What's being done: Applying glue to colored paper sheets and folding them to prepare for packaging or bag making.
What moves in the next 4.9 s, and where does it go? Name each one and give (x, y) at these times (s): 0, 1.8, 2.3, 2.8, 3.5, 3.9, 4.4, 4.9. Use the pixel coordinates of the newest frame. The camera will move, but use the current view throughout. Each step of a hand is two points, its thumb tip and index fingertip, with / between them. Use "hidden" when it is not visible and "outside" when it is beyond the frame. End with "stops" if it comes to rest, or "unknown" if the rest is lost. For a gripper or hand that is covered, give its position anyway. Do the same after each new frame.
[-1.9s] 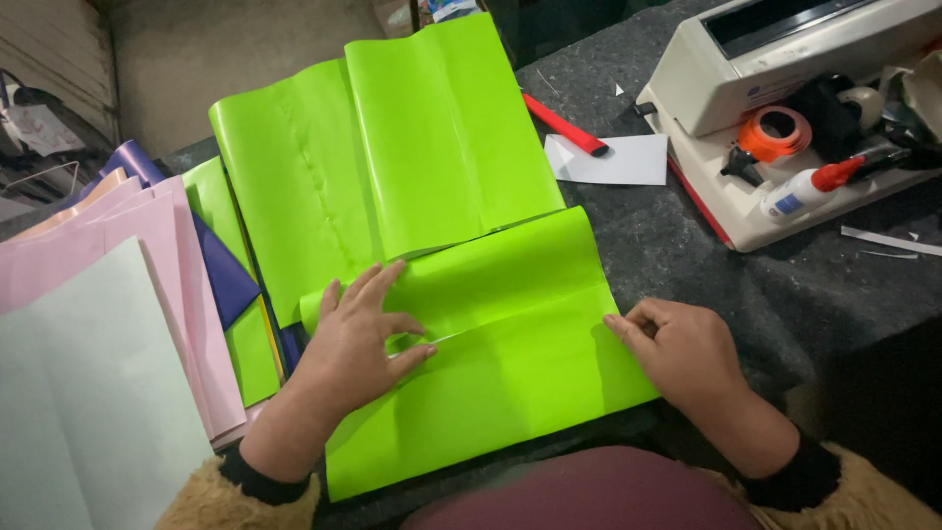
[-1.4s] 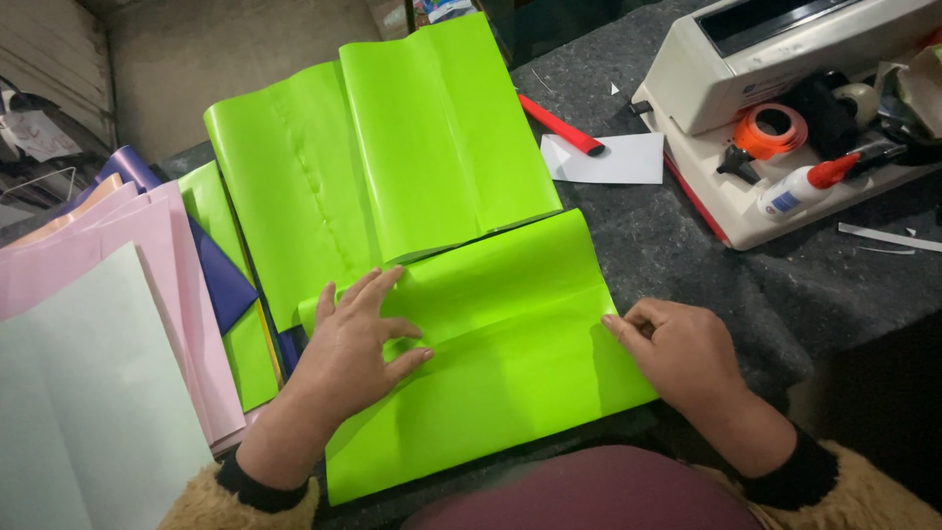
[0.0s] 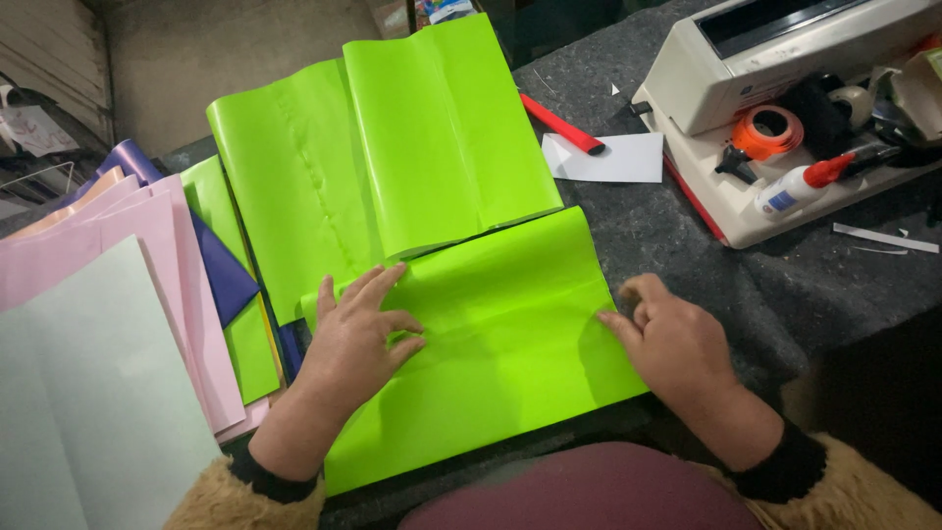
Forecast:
folded lime green paper sheet: (471, 349) (486, 345) (497, 345) (495, 346) (482, 355) (480, 355) (465, 360) (466, 358)
left hand: (419, 349)/(415, 334) (486, 448)/(409, 355) (466, 450)/(391, 357) (440, 443)/(348, 371) (564, 448)/(520, 337) (414, 457)/(337, 377) (417, 451)/(334, 374) (416, 449)/(349, 366)
right hand: (604, 322)/(629, 304) (624, 297)/(620, 271) (623, 322)/(622, 298) (627, 330)/(626, 299) (612, 339)/(609, 308) (611, 340)/(608, 309) (527, 367)/(520, 325) (541, 412)/(528, 325)

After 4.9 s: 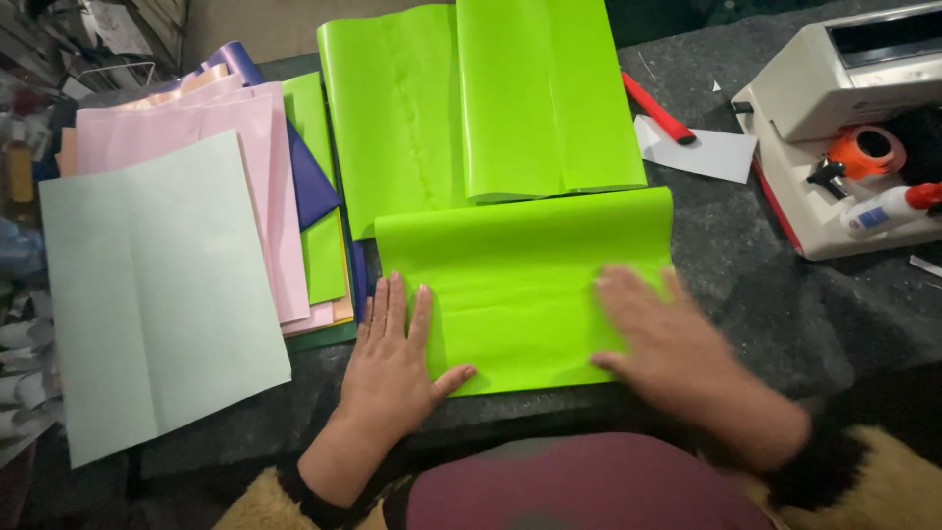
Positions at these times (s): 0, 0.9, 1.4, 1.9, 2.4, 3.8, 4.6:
folded lime green paper sheet: (533, 294) (533, 274) (532, 280) (532, 280) (537, 284) (567, 298) (558, 301)
left hand: (471, 368)/(421, 280) (486, 381)/(434, 291) (499, 376)/(458, 293) (519, 369)/(485, 291) (520, 376)/(481, 291) (542, 432)/(496, 312) (531, 273)/(509, 213)
right hand: (594, 358)/(597, 276) (697, 308)/(716, 277) (663, 324)/(678, 287) (555, 340)/(562, 260) (551, 346)/(561, 264) (712, 319)/(729, 326) (547, 255)/(557, 198)

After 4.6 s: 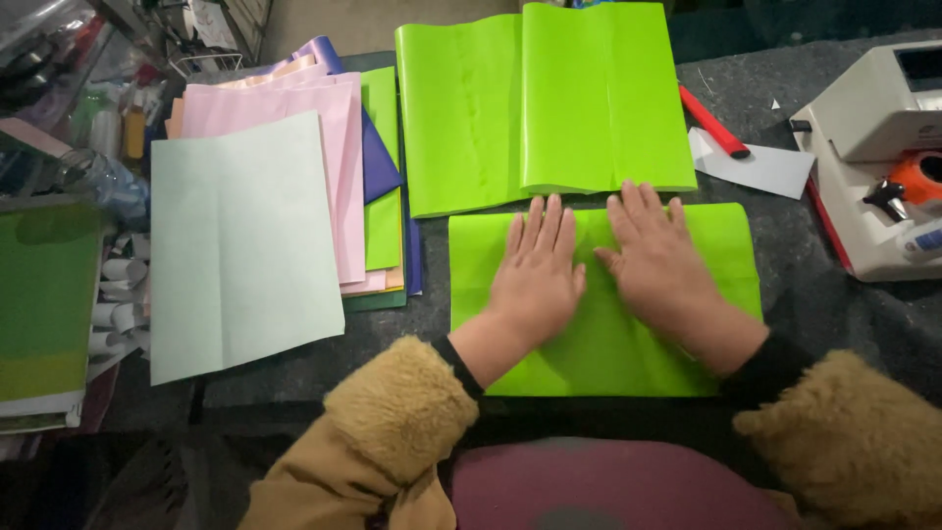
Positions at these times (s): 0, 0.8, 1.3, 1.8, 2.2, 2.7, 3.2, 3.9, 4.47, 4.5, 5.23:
left hand: (580, 270)/(566, 211) (573, 276)/(514, 213) (517, 308)/(440, 247) (517, 366)/(452, 282) (519, 362)/(456, 283) (518, 361)/(458, 282) (518, 363)/(456, 282) (519, 364)/(457, 284) (517, 363)/(459, 283) (517, 363)/(459, 283) (537, 262)/(524, 207)
right hand: (598, 255)/(614, 201) (632, 246)/(698, 197) (634, 272)/(660, 215) (634, 218)/(640, 197) (620, 193)/(633, 172) (619, 191)/(645, 176) (624, 180)/(643, 165) (656, 195)/(662, 157) (649, 187)/(651, 167) (649, 186)/(651, 168) (653, 171)/(660, 166)

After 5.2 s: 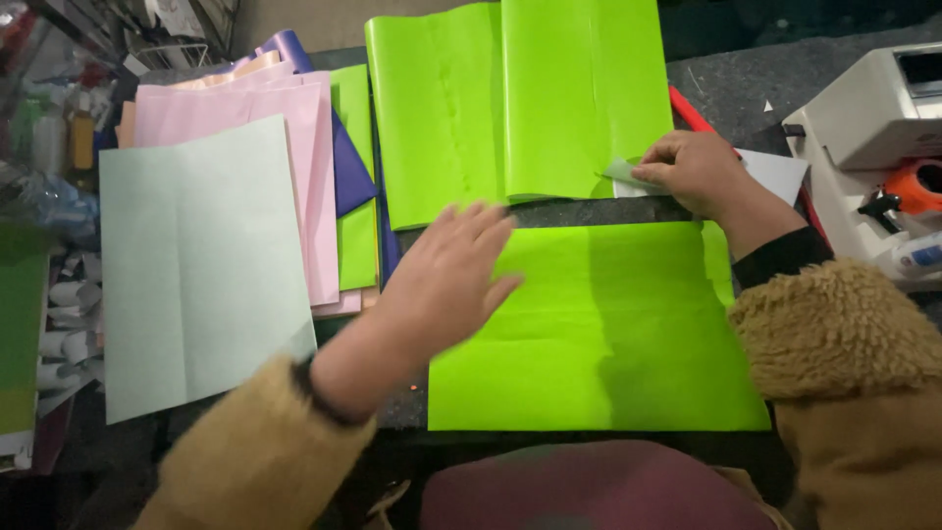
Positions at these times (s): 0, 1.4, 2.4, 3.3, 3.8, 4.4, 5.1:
white glue bottle with red nozzle: (921, 256) (938, 247) (674, 180) (639, 169) (639, 168) (737, 151) (892, 206)
left hand: (518, 280)/(503, 221) (605, 161)/(600, 159) (597, 187)/(601, 172) (604, 169)/(599, 162) (605, 168)/(599, 162) (602, 178)/(601, 173) (641, 235)/(616, 158)
right hand: (639, 175)/(645, 169) (910, 252)/(918, 249) (647, 198)/(675, 167) (613, 183)/(643, 163) (617, 183)/(643, 162) (733, 152)/(739, 144) (898, 205)/(876, 214)

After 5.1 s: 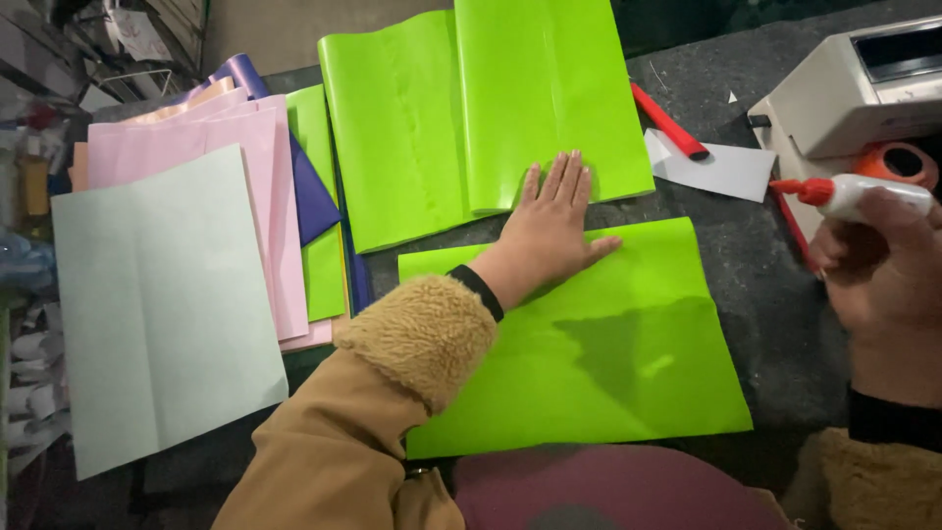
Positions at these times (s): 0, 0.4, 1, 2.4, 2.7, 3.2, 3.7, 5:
folded lime green paper sheet: (549, 100) (555, 104) (555, 104) (555, 104) (555, 104) (545, 102) (587, 145) (558, 276)
white glue bottle with red nozzle: (861, 196) (931, 219) outside hidden hidden hidden hidden hidden
left hand: (617, 238)/(587, 162) (604, 230)/(570, 150) (549, 221)/(539, 176) (397, 379)/(391, 385) (380, 384)/(389, 393) (386, 391)/(386, 406) (380, 388)/(386, 398) (475, 412)/(464, 371)
right hand: (866, 197)/(846, 205) outside outside (814, 246)/(857, 210) (682, 218)/(719, 180) (623, 156)/(644, 153) (623, 202)/(611, 209) (578, 363)/(582, 295)

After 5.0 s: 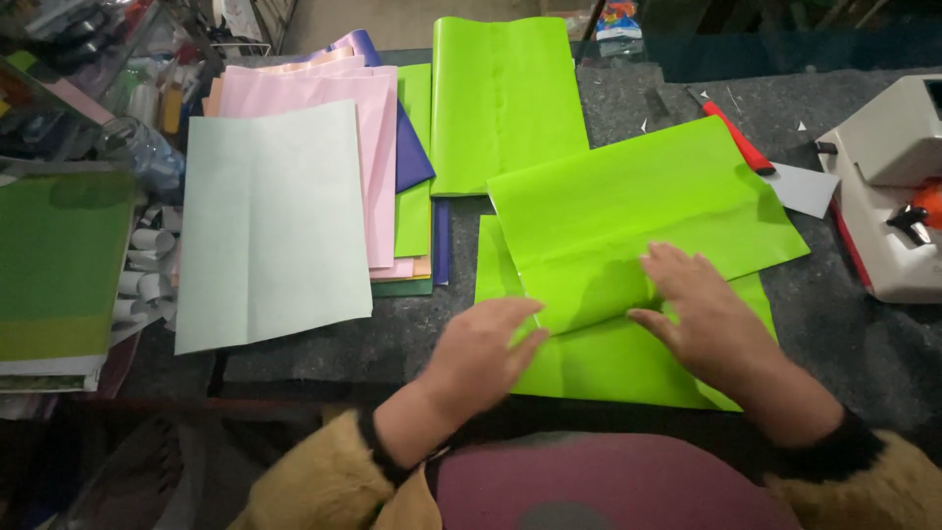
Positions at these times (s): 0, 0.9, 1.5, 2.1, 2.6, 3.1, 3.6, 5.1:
folded lime green paper sheet: (626, 350) (626, 350) (626, 350) (626, 350) (626, 350) (626, 350) (622, 316) (498, 128)
folded lime green paper sheet: (640, 224) (638, 224) (656, 242) (623, 204) (582, 157) (528, 95) (528, 95) hidden
pale mint paper sheet: (274, 227) (274, 227) (274, 227) (274, 227) (274, 227) (274, 227) (274, 227) (409, 224)
left hand: (545, 335)/(536, 302) (582, 349)/(543, 272) (506, 324)/(502, 296) (481, 338)/(481, 311) (464, 351)/(463, 325) (485, 400)/(491, 362) (471, 390)/(481, 372) (356, 359)/(375, 346)
right hand: (636, 316)/(648, 257) (743, 236)/(775, 212) (781, 241)/(815, 238) unknown

